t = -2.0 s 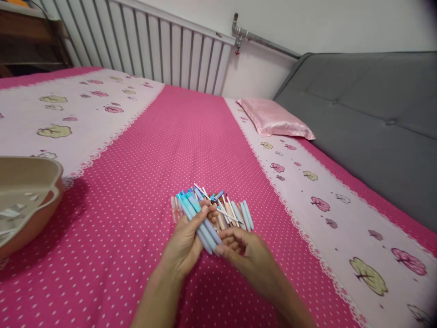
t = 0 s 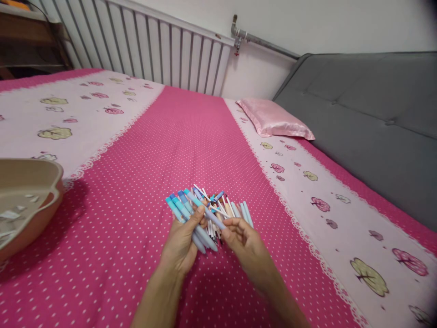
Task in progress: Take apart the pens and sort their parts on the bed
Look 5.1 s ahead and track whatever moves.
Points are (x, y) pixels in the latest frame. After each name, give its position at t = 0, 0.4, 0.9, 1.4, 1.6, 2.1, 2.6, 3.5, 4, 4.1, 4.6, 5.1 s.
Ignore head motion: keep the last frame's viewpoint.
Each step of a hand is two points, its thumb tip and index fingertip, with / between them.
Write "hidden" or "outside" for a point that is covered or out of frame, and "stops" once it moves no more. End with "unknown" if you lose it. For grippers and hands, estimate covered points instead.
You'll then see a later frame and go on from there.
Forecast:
bunch of blue and teal pens: (189, 223) (182, 222) (185, 223) (188, 225) (190, 226) (190, 226) (206, 222) (194, 226) (191, 225) stops
lavender pen barrel: (216, 220) (230, 219) (239, 215) (269, 212) (249, 215) (240, 220) (243, 204) hidden hidden hidden hidden hidden
left hand: (207, 207)/(203, 208) (196, 203)/(194, 204) (197, 205)/(197, 206) (201, 207)/(200, 209) (204, 208)/(203, 210) (205, 207)/(203, 210) (220, 221)/(216, 228) (212, 209)/(210, 203) (211, 208)/(207, 205) (209, 207)/(205, 206) (207, 207)/(206, 204) (204, 206)/(206, 202)
right hand: (221, 230)/(222, 229) (234, 224)/(233, 222) (244, 220)/(244, 214) (268, 216)/(270, 210) (250, 217)/(248, 212) (240, 224)/(234, 221) (244, 214)/(241, 215) (234, 224)/(226, 244) (229, 230)/(221, 238) (228, 231)/(222, 232) (227, 227)/(223, 238) (229, 224)/(220, 237)

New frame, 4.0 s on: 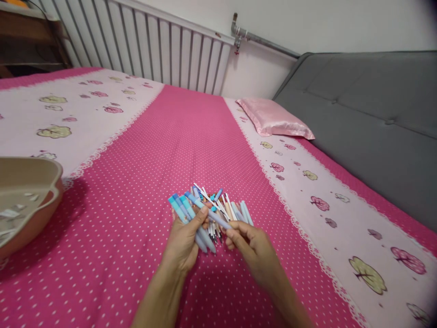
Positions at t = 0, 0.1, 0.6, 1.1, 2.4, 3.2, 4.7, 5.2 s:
lavender pen barrel: (219, 220) (218, 219) (217, 219) (216, 218) (256, 220) hidden hidden hidden
left hand: (210, 206)/(206, 204) (209, 206)/(204, 204) (206, 205)/(206, 202) (204, 204)/(206, 201) (197, 203)/(200, 204) (209, 205)/(205, 207) (216, 209)/(217, 206) (214, 208)/(213, 205)
right hand: (228, 229)/(220, 236) (227, 230)/(221, 231) (226, 226)/(222, 236) (228, 223)/(219, 236) (256, 226)/(257, 218) (231, 227)/(231, 224) (228, 229)/(226, 248) (222, 232)/(224, 224)

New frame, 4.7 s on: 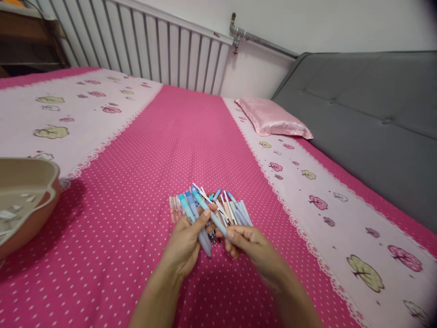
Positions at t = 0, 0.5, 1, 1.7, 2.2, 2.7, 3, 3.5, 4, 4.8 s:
bunch of blue and teal pens: (195, 224) (190, 223) (188, 222) (173, 218) (192, 216) (194, 221) hidden hidden hidden hidden
pale blue pen barrel: (219, 224) (221, 223) (218, 219) (235, 213) (251, 216) (239, 220) hidden hidden hidden hidden
lavender pen barrel: hidden hidden hidden hidden hidden hidden (208, 228) (217, 220) (219, 223) (218, 220)
left hand: (215, 209)/(215, 205) (212, 207)/(212, 205) (209, 204)/(208, 203) (190, 200)/(193, 199) (213, 210)/(209, 219) (211, 206)/(214, 212) (204, 204)/(210, 197) (209, 206)/(214, 201) (211, 206)/(215, 205) (211, 204)/(210, 210)
right hand: (226, 229)/(225, 247) (221, 231)/(223, 224) (224, 227)/(226, 224) (240, 218)/(239, 216) (255, 221)/(256, 215) (233, 225)/(231, 213) (216, 236)/(208, 239) (226, 226)/(223, 241) (227, 226)/(219, 241) (228, 219)/(215, 232)

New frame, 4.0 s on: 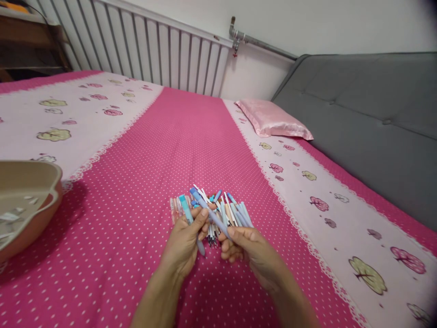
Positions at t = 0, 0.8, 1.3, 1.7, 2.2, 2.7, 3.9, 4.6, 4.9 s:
lavender pen barrel: (220, 225) (219, 221) (223, 224) (229, 222) (236, 216) (230, 222) hidden hidden hidden
gray-lavender pen with teal end: (193, 225) (190, 224) (189, 226) (185, 226) (188, 219) (191, 223) (211, 213) stops
left hand: (212, 208)/(216, 207) (212, 206)/(211, 212) (211, 207)/(208, 211) (205, 205)/(201, 214) (211, 209)/(206, 227) (196, 204)/(202, 205) (213, 207)/(217, 209) (210, 206)/(214, 206) (209, 206)/(214, 207)
right hand: (228, 227)/(220, 242) (229, 221)/(216, 234) (230, 229)/(229, 231) (238, 225)/(236, 225) (238, 219)/(241, 220) (228, 231)/(229, 215) (223, 230)/(227, 226) (224, 229)/(223, 222) (226, 225)/(218, 232)

